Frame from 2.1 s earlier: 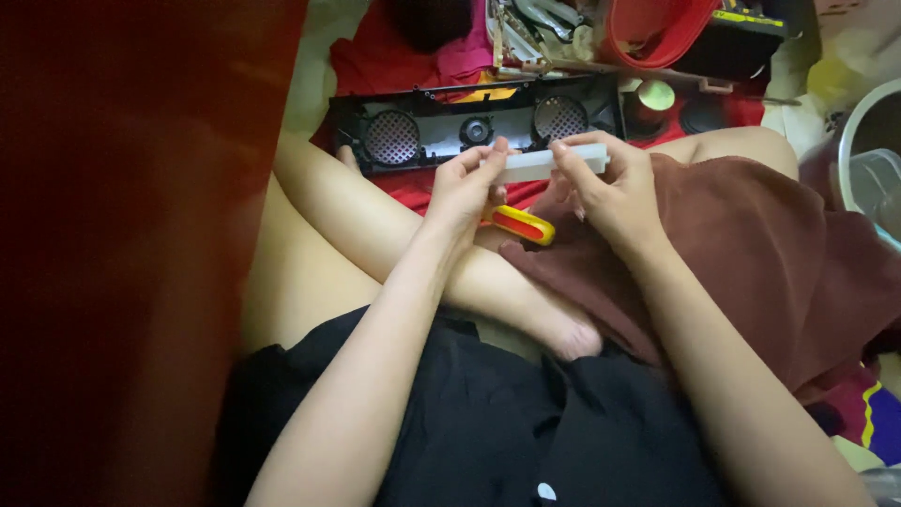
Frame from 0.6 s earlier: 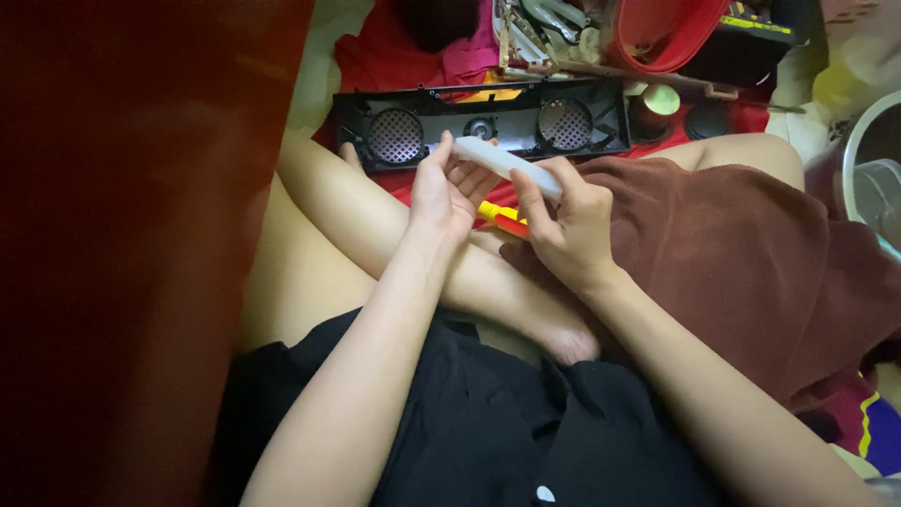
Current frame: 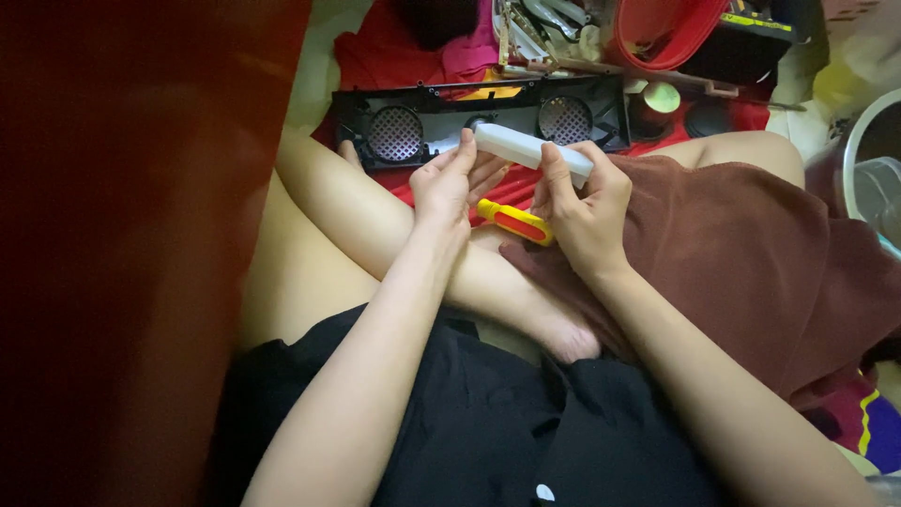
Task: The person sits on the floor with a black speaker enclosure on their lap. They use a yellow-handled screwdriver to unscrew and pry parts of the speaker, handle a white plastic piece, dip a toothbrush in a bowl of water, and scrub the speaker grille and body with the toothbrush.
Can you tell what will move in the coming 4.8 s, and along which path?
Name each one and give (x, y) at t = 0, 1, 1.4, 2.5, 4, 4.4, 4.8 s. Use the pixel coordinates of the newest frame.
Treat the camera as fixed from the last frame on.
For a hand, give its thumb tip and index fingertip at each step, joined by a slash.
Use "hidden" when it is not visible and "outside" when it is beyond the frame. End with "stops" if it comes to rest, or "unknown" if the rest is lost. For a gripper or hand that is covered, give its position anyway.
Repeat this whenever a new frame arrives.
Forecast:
white translucent plastic case: (532, 152) (573, 121) (599, 114) (694, 125) (738, 118) (729, 128) (741, 134)
left hand: (470, 127)/(477, 138) (464, 131)/(485, 143) (461, 132)/(484, 145) (609, 62)/(597, 74) (545, 139)/(524, 112) (540, 151)/(525, 127) (546, 136)/(522, 115)
right hand: (549, 146)/(540, 164) (610, 116)/(587, 139) (634, 112)/(617, 137) (710, 140)/(674, 163) (747, 119)/(722, 145) (741, 129)/(717, 152) (746, 135)/(723, 157)

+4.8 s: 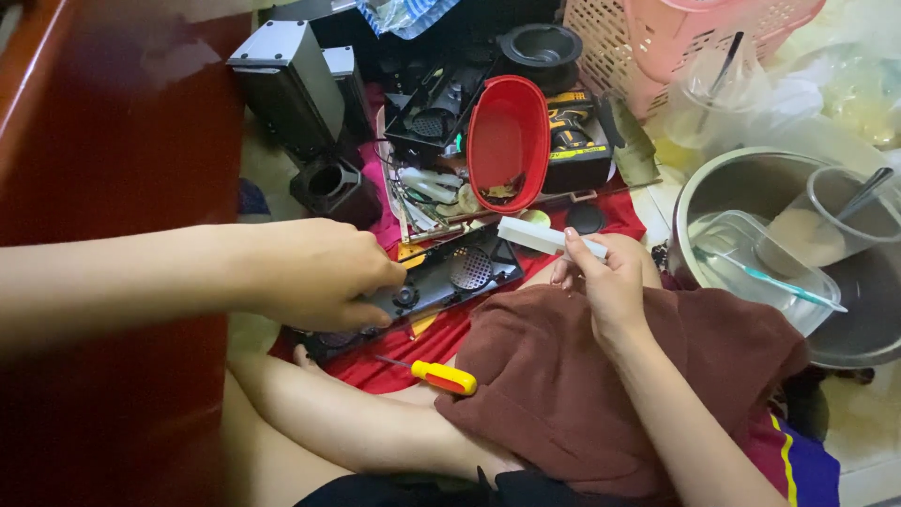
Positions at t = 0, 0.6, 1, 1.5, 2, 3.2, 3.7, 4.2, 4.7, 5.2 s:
white translucent plastic case: (552, 239) (546, 240) (543, 242) (484, 273) (439, 261) (418, 180) stops
yellow-handled screwdriver: (439, 375) (439, 375) (439, 375) (439, 375) (439, 375) (439, 375) (439, 375) (439, 375) (439, 375) (422, 384)
left hand: (380, 316)/(367, 298) (409, 310)/(397, 287) (404, 300)/(393, 274) (448, 304)/(441, 261) (421, 302)/(397, 293) (429, 199)/(425, 209) (441, 340)/(442, 339) (454, 339)/(449, 353) (448, 336)/(450, 353) (411, 369)/(423, 339)
right hand: (569, 229)/(563, 248) (568, 227)/(561, 249) (560, 231)/(557, 252) (509, 251)/(502, 278) (532, 248)/(531, 263) (516, 281)/(529, 292) (512, 277)/(526, 280) (517, 287)/(529, 287) stops

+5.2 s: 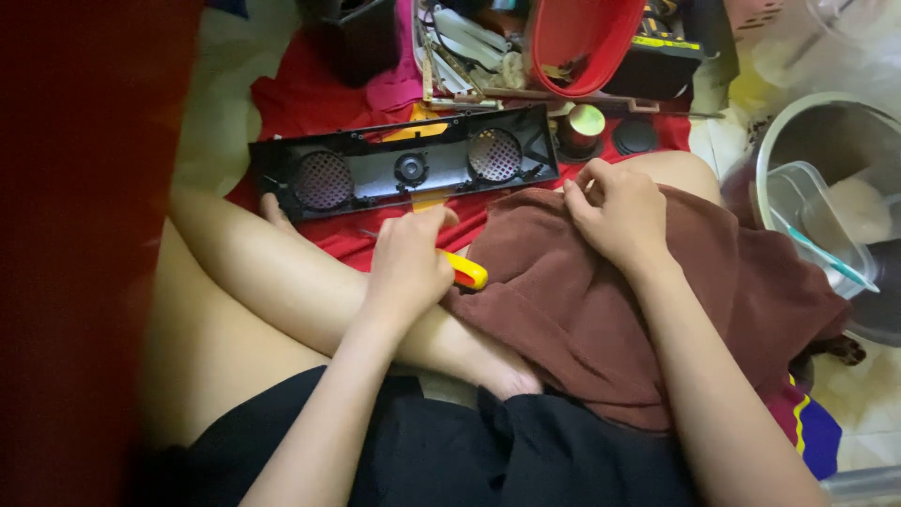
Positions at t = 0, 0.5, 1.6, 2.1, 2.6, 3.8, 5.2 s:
yellow-handled screwdriver: (458, 269) (459, 266) (486, 232) (527, 211) (446, 126) (400, 112) (401, 113)
left hand: (431, 255)/(452, 225) (434, 275)/(458, 259) (483, 256)/(489, 221) (456, 205)/(445, 232) (357, 143)/(359, 181) (347, 98)/(336, 108) (389, 137)/(378, 158)
right hand: (572, 191)/(579, 195) (574, 191)/(582, 197) (511, 232)/(504, 216) (595, 186)/(576, 188) (550, 201)/(541, 189) (539, 204)/(530, 198) (530, 206)/(521, 202)

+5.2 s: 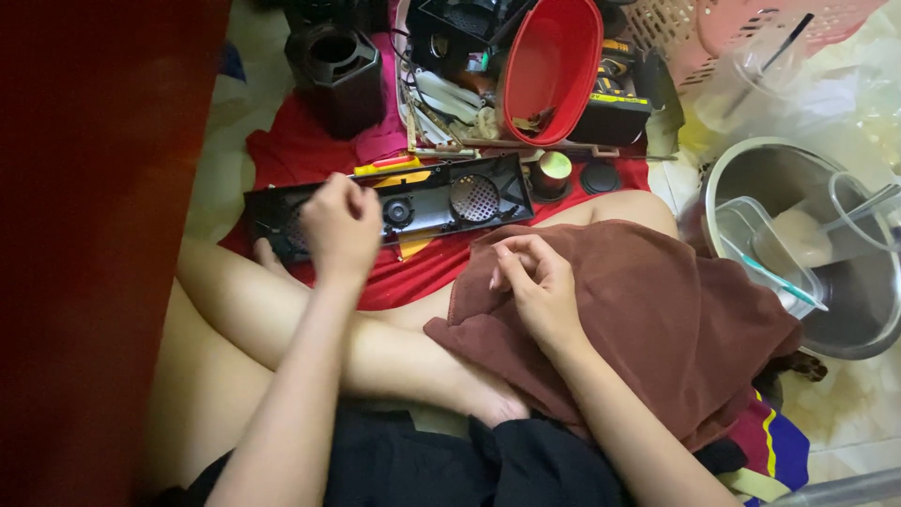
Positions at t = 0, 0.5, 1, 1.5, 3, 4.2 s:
black speaker panel with grilles: (397, 208) (397, 208) (397, 208) (397, 208) (397, 208) (424, 238)
small sandpaper scrap: hidden hidden hidden (520, 125) (467, 242) (568, 207)
left hand: (368, 194)/(359, 214) (458, 272)/(447, 270) (449, 266)/(438, 268) (446, 263)/(438, 266) (413, 222)/(439, 252) (401, 250)/(412, 275)
right hand: (501, 251)/(493, 248) (507, 219)/(505, 209) (534, 129)/(528, 143) (536, 124)/(532, 132) (473, 237)/(478, 234) (583, 198)/(595, 203)

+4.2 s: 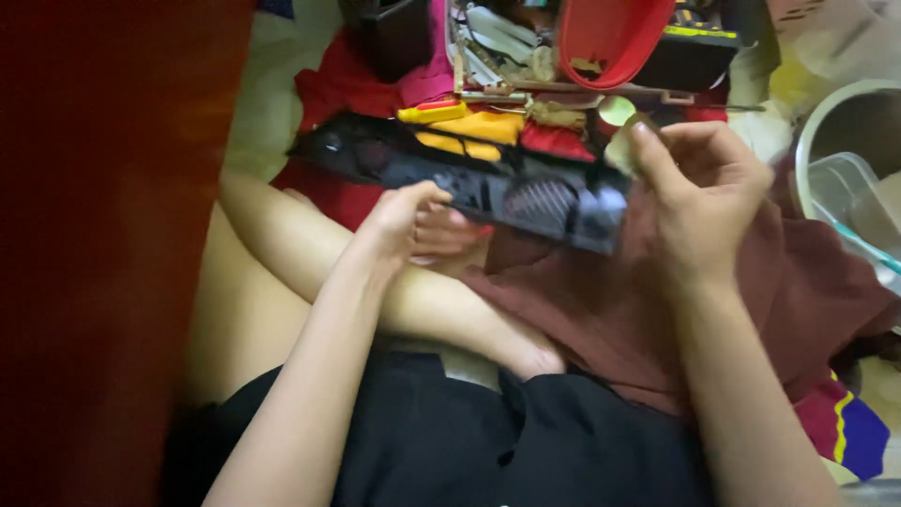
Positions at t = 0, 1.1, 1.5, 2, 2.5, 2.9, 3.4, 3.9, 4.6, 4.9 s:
black speaker panel with grilles: (462, 180) (472, 210) (472, 210) (487, 208) (478, 190) (421, 153) (428, 172) stops
small sandpaper scrap: (625, 145) (533, 266) (531, 263) (584, 125) (611, 46) stops
left hand: (438, 194)/(448, 220) (468, 220)/(438, 219) (462, 219)/(437, 219) (468, 212)/(443, 214) (448, 191)/(434, 188) (416, 176)/(411, 169) (458, 199)/(425, 202) (518, 190)/(513, 208) (714, 195)/(715, 162) (772, 231)/(769, 225)
right hand: (644, 137)/(657, 143) (534, 253)/(545, 246) (527, 249)/(540, 242) (578, 138)/(584, 124) (606, 82)/(607, 77) (676, 58)/(619, 105) (608, 216)/(622, 192) (627, 208)/(627, 192) (812, 234)/(819, 221) outside

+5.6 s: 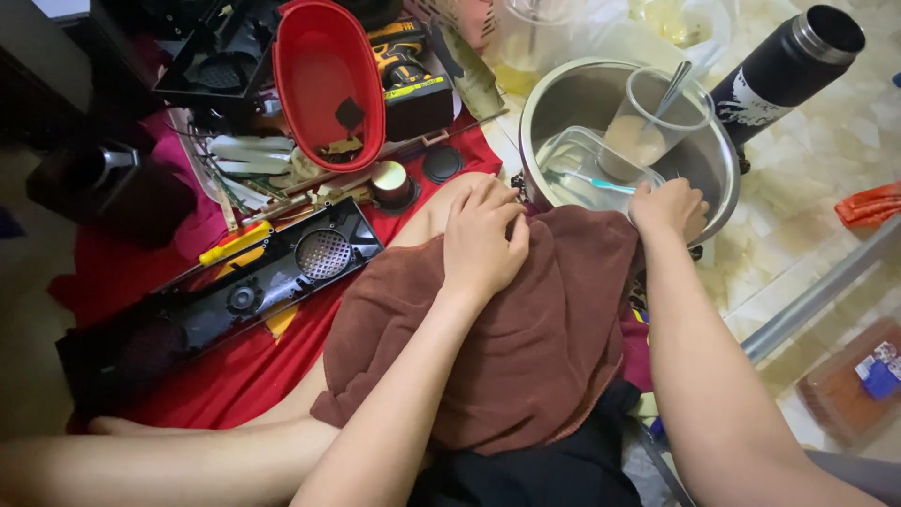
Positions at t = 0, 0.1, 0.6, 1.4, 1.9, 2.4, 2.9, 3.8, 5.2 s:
teal and white toothbrush: (610, 184) (611, 185) (615, 179) (610, 183) (641, 167) (622, 186) (637, 180) (637, 192) (295, 255)
brown towel: (490, 327) (490, 327) (490, 327) (482, 326) (477, 326) (477, 320) (475, 318) (472, 323) (471, 307)
left hand: (523, 218)/(525, 214) (522, 218)/(526, 213) (526, 219)/(528, 216) (513, 239)/(513, 215) (580, 278)/(560, 251) (579, 268)/(566, 239) (579, 270)/(566, 242) (578, 268)/(569, 258) (301, 292)/(286, 311)
right hand: (646, 188)/(673, 195) (648, 189)/(670, 197) (664, 174)/(674, 181) (622, 178)/(634, 166) (646, 161)/(648, 161) (630, 163)/(620, 174) (644, 159)/(635, 167) (665, 156)/(665, 173) (352, 174)/(365, 201)

